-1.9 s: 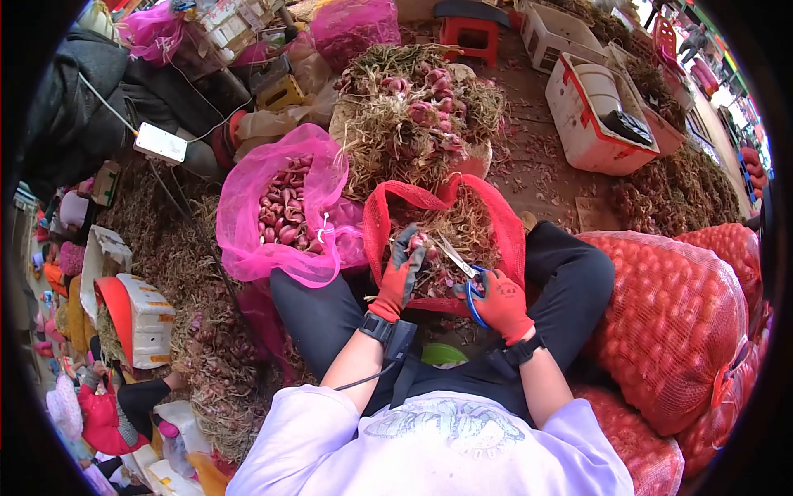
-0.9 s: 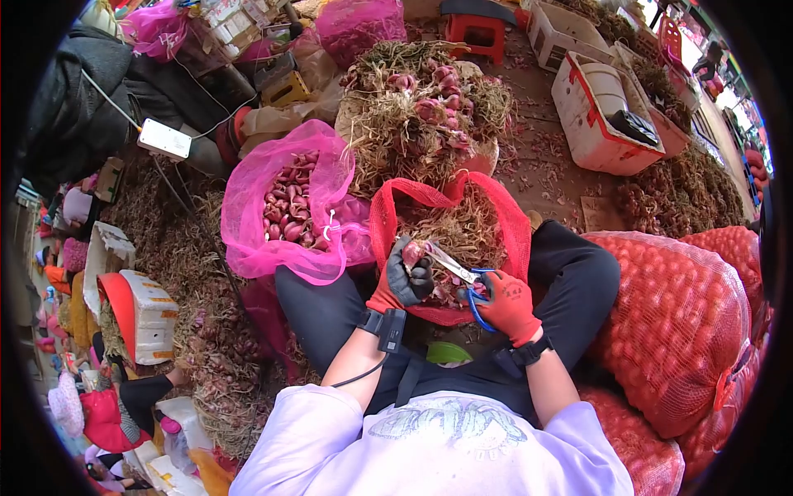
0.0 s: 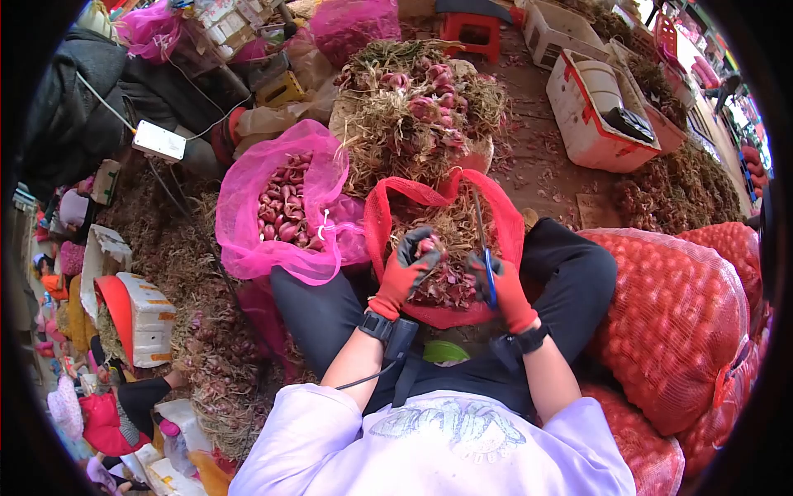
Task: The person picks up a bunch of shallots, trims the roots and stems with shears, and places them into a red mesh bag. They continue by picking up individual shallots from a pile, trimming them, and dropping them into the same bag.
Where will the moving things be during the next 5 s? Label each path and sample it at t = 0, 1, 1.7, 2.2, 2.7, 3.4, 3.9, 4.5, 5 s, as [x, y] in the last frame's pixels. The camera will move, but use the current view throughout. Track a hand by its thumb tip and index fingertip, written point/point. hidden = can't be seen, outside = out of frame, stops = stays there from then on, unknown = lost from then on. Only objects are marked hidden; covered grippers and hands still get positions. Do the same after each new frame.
blue-handled shears: [486, 252] [479, 245] [455, 254] [467, 243] [458, 250] [480, 241] [465, 242] [436, 249] [456, 242]
small bunch of shallots: [426, 249] [445, 264] [438, 263] [445, 249] [441, 258] [447, 258] [445, 265] [433, 271] [435, 271]
left hand: [436, 256]/[433, 233] [439, 261]/[445, 257] [419, 258]/[427, 252] [434, 254]/[444, 252] [429, 253]/[435, 243] [445, 266]/[444, 241] [435, 257]/[452, 256] [433, 258]/[446, 260] [425, 253]/[445, 261]
right hand: [470, 269]/[467, 268] [467, 260]/[464, 254] [437, 279]/[439, 256] [442, 265]/[448, 241] [446, 271]/[449, 248] [463, 262]/[459, 253] [453, 265]/[451, 255] [439, 272]/[445, 250] [448, 266]/[450, 247]

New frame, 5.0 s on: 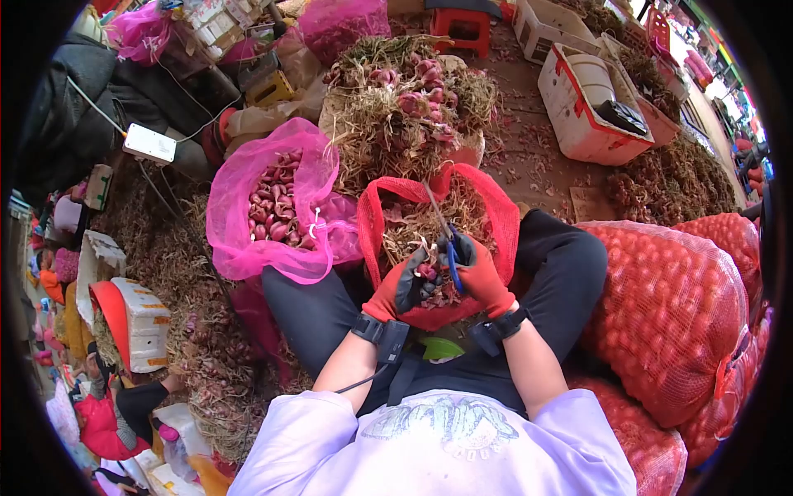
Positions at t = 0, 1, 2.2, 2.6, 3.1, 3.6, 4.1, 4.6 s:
blue-handled shears: [449, 237] [456, 234] [456, 233] [470, 235] [437, 251] [450, 244] [464, 237] [457, 236]
left hand: [417, 249]/[437, 256] [439, 270]/[433, 240] [431, 255]/[449, 253] [442, 261]/[437, 238] [441, 277]/[437, 256] [396, 244]/[414, 239] [418, 250]/[435, 247] [436, 261]/[441, 245]

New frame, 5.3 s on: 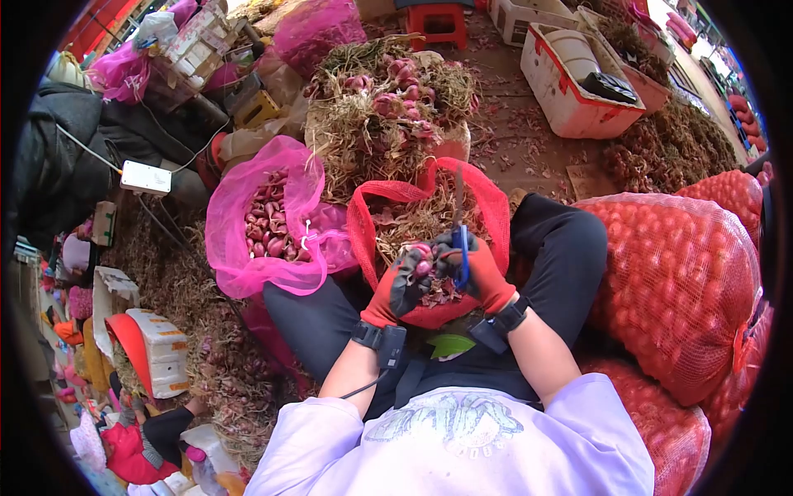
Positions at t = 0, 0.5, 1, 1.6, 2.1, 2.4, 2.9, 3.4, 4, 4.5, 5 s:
blue-handled shears: [460, 229] [452, 232] [442, 259] [443, 262] [432, 259] [444, 244] [454, 240] [449, 242] [458, 232] [471, 229] [453, 245]
small bunch of shallots: [420, 258] [404, 241] [387, 244] [391, 240] [389, 246] [402, 244] [424, 260] [429, 262] [432, 258] [424, 249] [376, 230]
left hand: [414, 252]/[429, 249] [400, 241]/[409, 234] [369, 234]/[386, 223] [370, 231]/[382, 225] [381, 243]/[386, 234] [392, 240]/[397, 230] [424, 255]/[431, 251] [428, 261]/[432, 255] [432, 262]/[434, 245] [422, 251]/[425, 240] [383, 238]/[369, 220]
right hand: [444, 255]/[441, 243] [442, 248]/[443, 236] [444, 278]/[455, 258] [441, 282]/[450, 268] [430, 278]/[441, 257] [435, 264]/[438, 250] [442, 258]/[442, 247] [444, 264]/[445, 248] [445, 254]/[447, 248] [457, 249]/[455, 234] [445, 260]/[453, 250]

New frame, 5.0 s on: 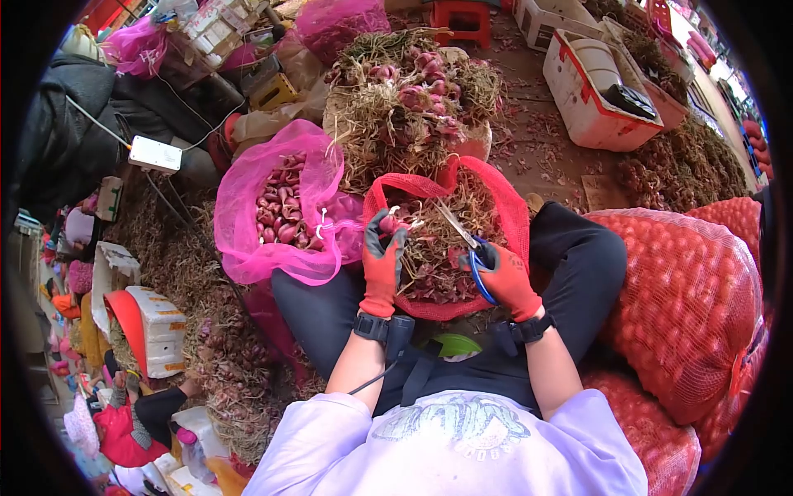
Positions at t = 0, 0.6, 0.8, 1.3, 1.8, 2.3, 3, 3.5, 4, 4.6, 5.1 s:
blue-handled shears: [472, 246] [474, 240] [477, 236] [473, 230] [471, 236] [486, 232] [474, 236] [435, 277] [491, 231] [474, 232] [458, 234]
small bunch of shallots: [394, 224] [400, 228] [414, 234] [446, 249] [455, 258] [440, 259] [451, 262] [426, 264] [425, 235] [446, 246] [439, 249]
left hand: [401, 233]/[388, 213] [396, 233]/[393, 212] [406, 236]/[411, 214] [449, 255]/[448, 234] [453, 265]/[456, 241] [430, 241]/[454, 243] [441, 248]/[456, 252] [417, 250]/[433, 250] [413, 233]/[428, 227] [439, 246]/[452, 242] [435, 252]/[443, 243]
right hand: [464, 261]/[471, 251] [467, 259]/[473, 246] [468, 255]/[475, 236] [461, 249]/[462, 231] [463, 252]/[468, 232] [472, 249]/[474, 234] [459, 257]/[459, 248] [440, 278]/[447, 263] [471, 246]/[473, 227] [459, 252]/[459, 241] [451, 256]/[458, 234]

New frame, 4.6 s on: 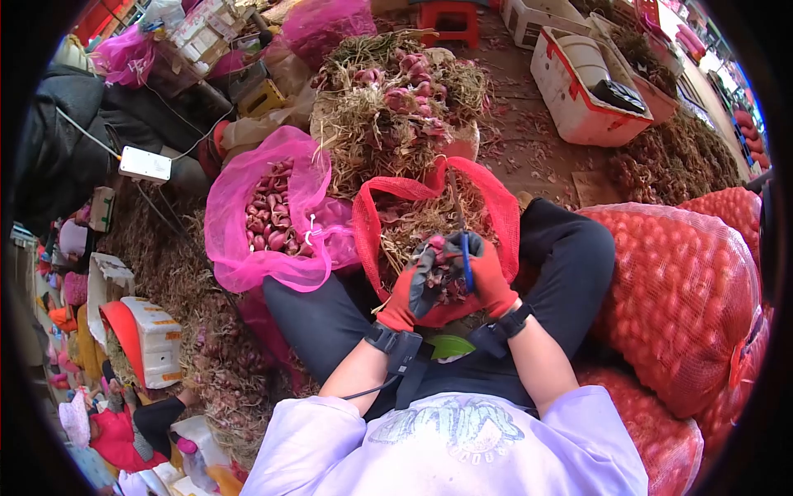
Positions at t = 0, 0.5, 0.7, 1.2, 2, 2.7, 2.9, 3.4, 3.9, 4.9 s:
blue-handled shears: [463, 233] [447, 236] [435, 247] [469, 234] [458, 237] [460, 265] [461, 270] [455, 261] [456, 265] [461, 259]
small bunch of shallots: [435, 248] [428, 252] [429, 265] [440, 260] [411, 243] [403, 242] [409, 248] [406, 249] [411, 246] [409, 242]
left hand: [428, 249]/[441, 244] [424, 255]/[433, 245] [423, 263]/[429, 248] [437, 253]/[446, 248] [410, 238]/[418, 232] [398, 241]/[402, 232] [401, 238]/[408, 229] [395, 243]/[404, 232] [407, 245]/[412, 233] [410, 244]/[412, 229]
right hand: [449, 254]/[448, 243] [440, 258]/[447, 236] [437, 265]/[442, 241] [454, 253]/[456, 242] [451, 254]/[465, 237] [468, 283]/[483, 273] [460, 289]/[473, 281] [450, 287]/[466, 262] [453, 282]/[470, 271] [452, 279]/[471, 270]

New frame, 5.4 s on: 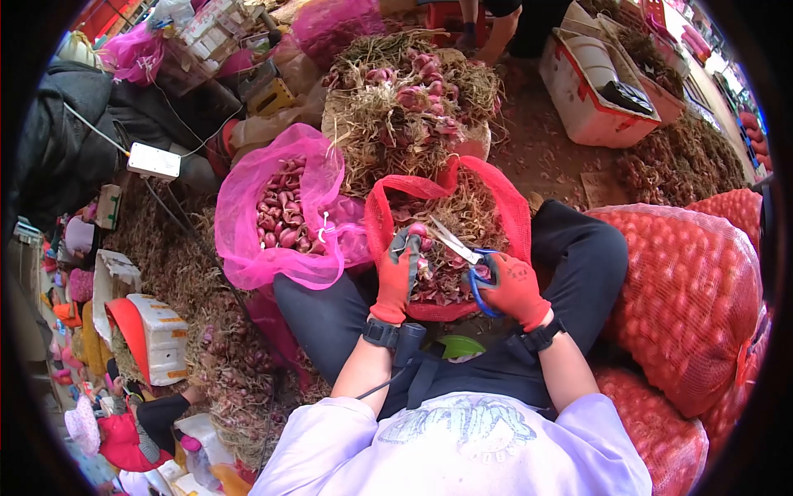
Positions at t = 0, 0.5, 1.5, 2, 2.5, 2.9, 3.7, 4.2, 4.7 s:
blue-handled shears: [472, 258] [462, 236] [491, 227] [468, 243] [477, 234] [459, 250] [481, 238] [484, 237] [491, 238]
small bunch of shallots: [420, 241] [445, 258] [447, 257] [447, 262] [412, 248] [416, 253] [337, 221] hidden hidden
single purple shallot: hidden hidden hidden hidden [454, 254] [447, 257] [459, 248] [461, 248] [468, 245]
left hand: [411, 238]/[417, 230] [443, 251]/[448, 238] [443, 252]/[455, 238] [443, 256]/[451, 245] [389, 240]/[405, 229] [412, 239]/[423, 231] [348, 229]/[338, 214] [294, 200]/[266, 186] [464, 254]/[461, 222]
right hand: [471, 278]/[484, 261] [456, 258]/[466, 243] [478, 247]/[477, 246] [460, 263]/[458, 256] [467, 256]/[461, 248] [448, 272]/[446, 262] [470, 256]/[468, 251] [472, 256]/[468, 247] [479, 255]/[472, 250]

